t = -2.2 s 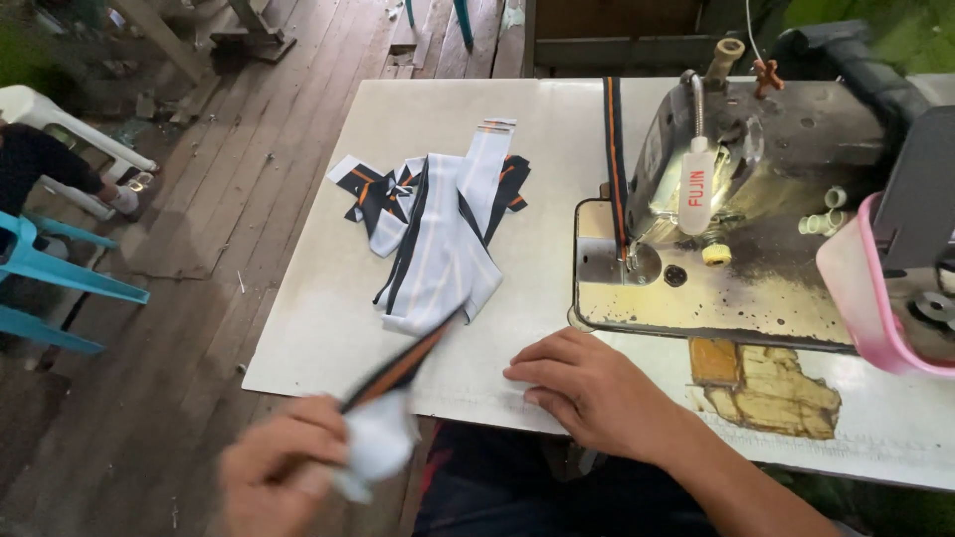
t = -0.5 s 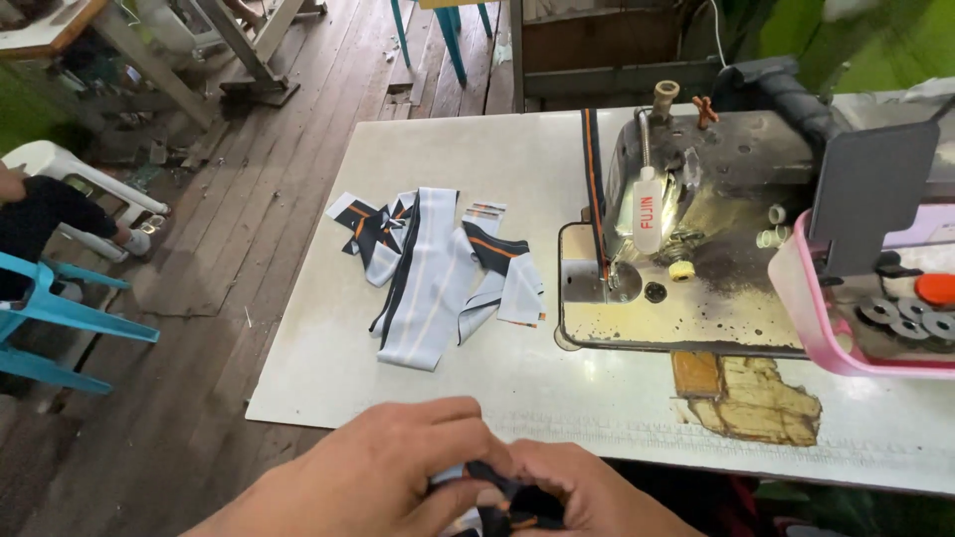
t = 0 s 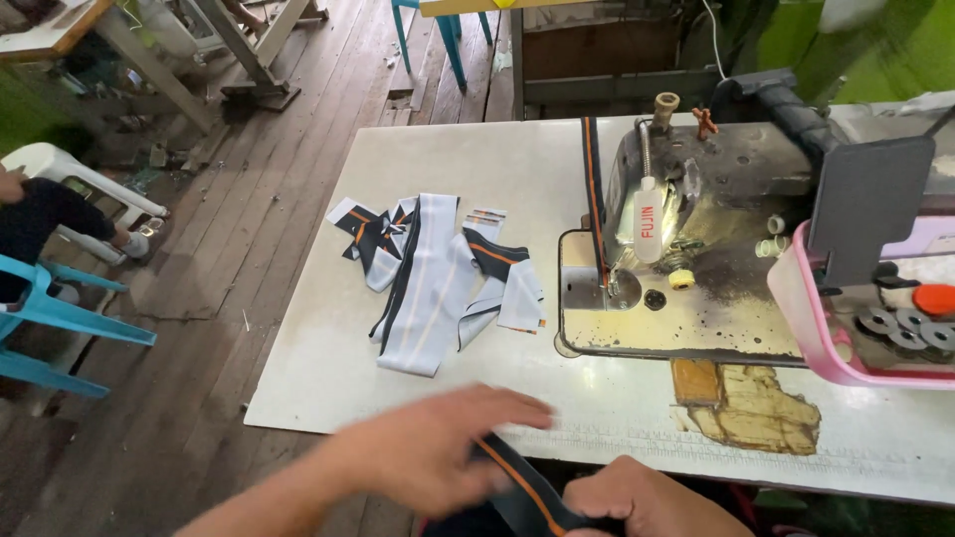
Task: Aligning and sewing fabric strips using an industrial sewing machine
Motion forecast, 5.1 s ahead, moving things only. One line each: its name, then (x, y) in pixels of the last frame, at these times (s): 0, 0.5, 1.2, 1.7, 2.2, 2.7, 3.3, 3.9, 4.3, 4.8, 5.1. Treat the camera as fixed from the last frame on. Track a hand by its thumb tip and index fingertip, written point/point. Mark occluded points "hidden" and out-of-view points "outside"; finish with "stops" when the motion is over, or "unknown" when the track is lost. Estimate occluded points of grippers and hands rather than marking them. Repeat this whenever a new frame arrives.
black fabric strip with orange stripe and pale backing: (525, 485) (535, 522) (679, 408) (613, 420) (627, 433) (642, 420) (628, 436) (624, 426) (621, 421) (618, 417) (626, 487)
left hand: (496, 480)/(546, 424) outside (559, 297)/(578, 312) (558, 320)/(578, 336) (574, 315)/(584, 326) (579, 308)/(596, 316) (602, 324)/(592, 321) (611, 343)/(580, 312) (611, 343)/(592, 316) (602, 348)/(592, 328) (666, 457)/(660, 432)
right hand: (560, 536)/(612, 536) outside (724, 480)/(732, 476) (637, 525)/(647, 522) outside (680, 528)/(673, 528) outside (638, 530)/(633, 522) (632, 523)/(632, 518) unknown

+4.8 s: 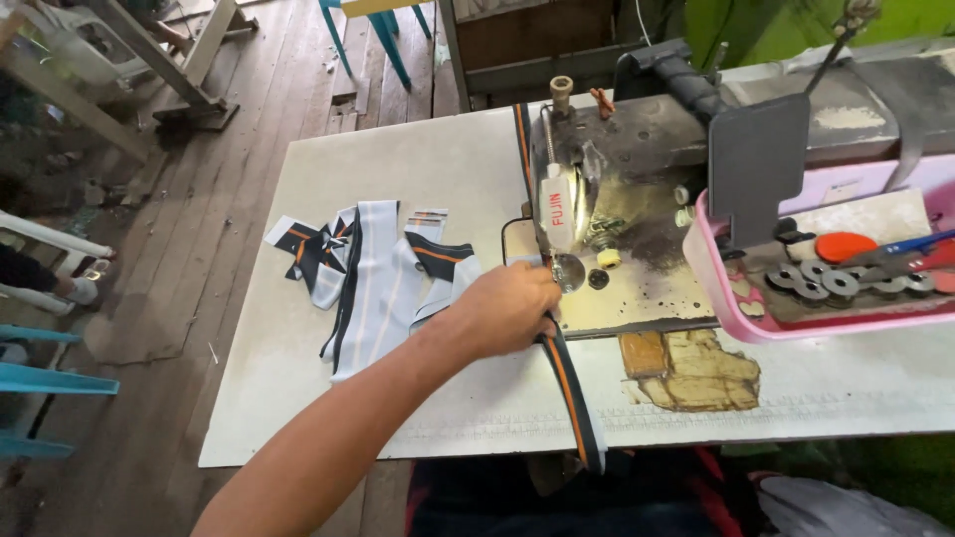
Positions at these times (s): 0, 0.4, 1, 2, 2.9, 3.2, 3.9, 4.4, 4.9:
black fabric strip with orange stripe and pale backing: (575, 400) (575, 471) (593, 446) (592, 440) (583, 423) (588, 440) (601, 429) (590, 396) (580, 391)
left hand: (552, 333)/(541, 315) (607, 437)/(600, 413) (558, 445)/(558, 435) (603, 431)/(605, 387) (579, 365)/(578, 366) (594, 397)/(601, 388) (597, 382)/(596, 373) (592, 326)/(589, 317) (565, 310)/(566, 305)

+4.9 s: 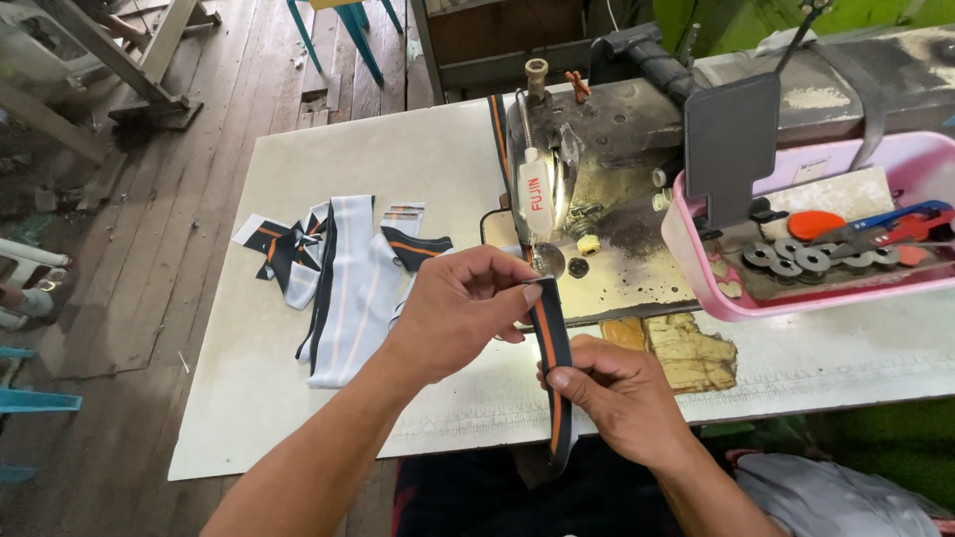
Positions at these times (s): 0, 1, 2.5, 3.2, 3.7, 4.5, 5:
black fabric strip with orange stripe and pale backing: (555, 373) (548, 371) (553, 352) (552, 352) (555, 360) (556, 385) (553, 388)
left hand: (537, 292)/(538, 287) (532, 278)/(536, 279) (537, 294)/(533, 284) (532, 288)/(533, 280) (525, 282)/(530, 278) (509, 331)/(515, 311) (528, 340)/(533, 313)
right hand: (550, 374)/(543, 377) (551, 341)/(543, 345) (560, 333)/(548, 333) (554, 320)/(537, 321) (557, 325)/(542, 323) (570, 482)/(575, 457) (543, 469)/(562, 430)

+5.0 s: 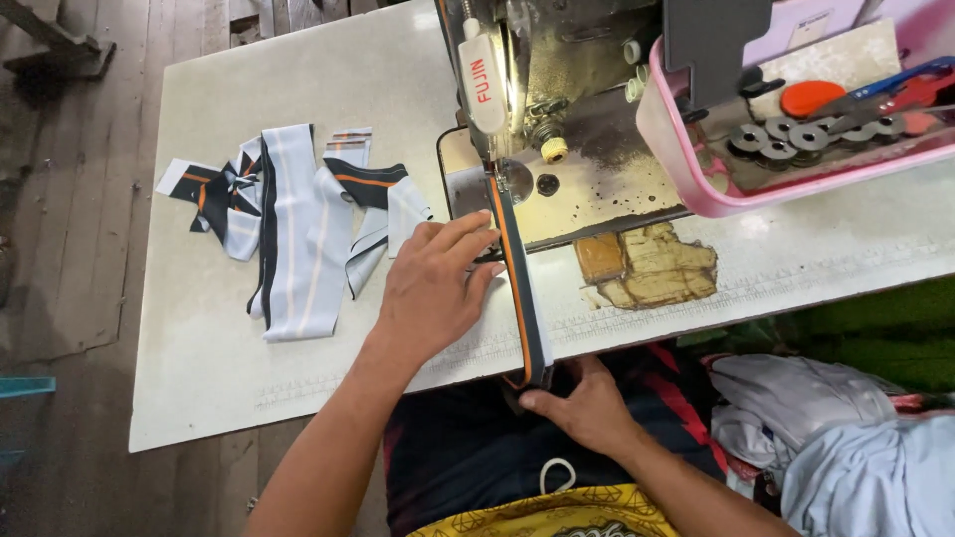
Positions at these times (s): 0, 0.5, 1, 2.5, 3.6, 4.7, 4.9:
black fabric strip with orange stripe and pale backing: (527, 313) (531, 328) (532, 338) (522, 313) (512, 277) (522, 299) (528, 320)
left hand: (496, 265)/(498, 235) (504, 268)/(504, 238) (530, 290)/(511, 245) (507, 274)/(507, 241) (511, 255)/(497, 202) (484, 203)/(490, 182) (487, 229)/(494, 203)
right hand: (523, 393)/(541, 354) (549, 413)/(530, 423) (558, 435)/(542, 459) (531, 427)/(541, 417) (515, 377)/(531, 371) (560, 407)/(570, 368) (546, 423)/(549, 418)

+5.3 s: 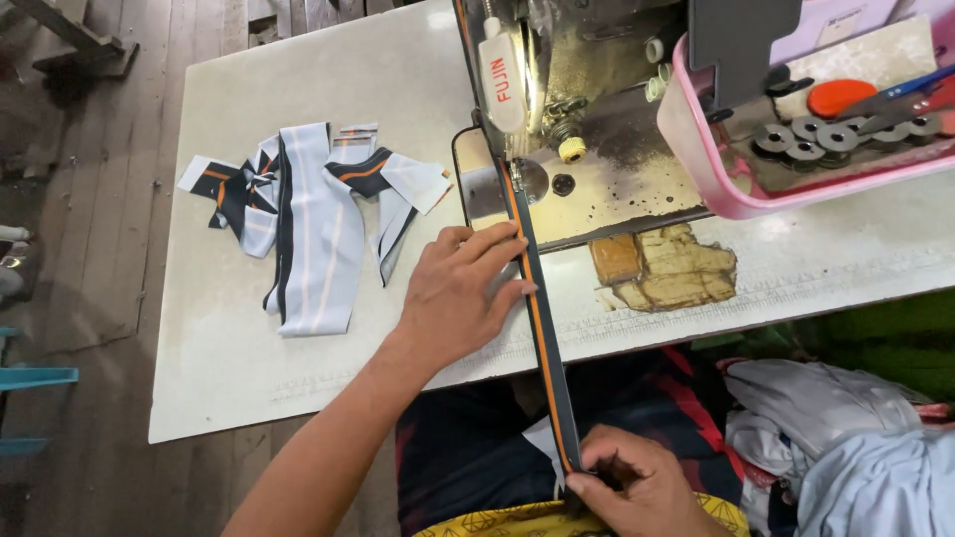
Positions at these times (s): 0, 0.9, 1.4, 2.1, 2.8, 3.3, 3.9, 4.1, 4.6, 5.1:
black fabric strip with orange stripe and pale backing: (545, 340) (546, 325) (543, 315) (534, 283) (547, 318) (550, 324) (549, 307) (545, 304) (536, 295) (535, 275)
left hand: (532, 284)/(523, 243) (543, 299)/(525, 248) (542, 295)/(527, 242) (530, 226)/(514, 183) (492, 227)/(495, 198) (538, 294)/(532, 253) (531, 277)/(533, 252) (537, 279)/(534, 252) (540, 300)/(525, 251) (536, 269)/(523, 216)
right hand: (571, 475)/(584, 471) (562, 481)/(577, 465) (551, 472)/(565, 455) (542, 389)/(552, 385) (577, 440)/(564, 427) (559, 457)/(593, 464) (568, 456)/(590, 460) (575, 455)/(579, 452) (572, 466)/(561, 453) (551, 424)/(561, 418)

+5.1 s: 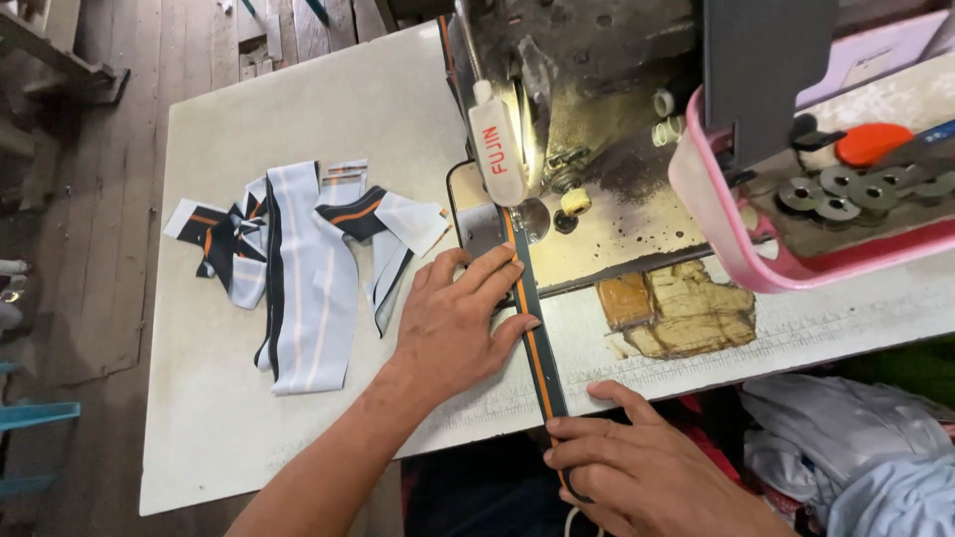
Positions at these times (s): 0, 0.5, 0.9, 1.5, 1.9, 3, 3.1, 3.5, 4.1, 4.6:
black fabric strip with orange stripe and pale backing: (534, 328) (532, 309) (534, 299) (555, 349) (546, 371) (542, 352) (539, 348) (533, 330) (534, 306) (531, 330)
left hand: (535, 320)/(519, 264) (525, 265)/(510, 216) (521, 241)/(507, 204) (503, 341)/(505, 303) (537, 357)/(527, 313) (548, 352)/(524, 296) (545, 342)/(521, 286) (533, 300)/(513, 247) (527, 256)/(511, 213) (485, 329)/(497, 306)
right hand: (559, 495)/(569, 487) (540, 426)/(556, 424) (547, 402)/(558, 395) (587, 515)/(630, 504) outside (606, 514)/(598, 477) (563, 526)/(565, 519) (538, 476)/(557, 467) (530, 423)/(537, 415) (573, 436)/(572, 410)

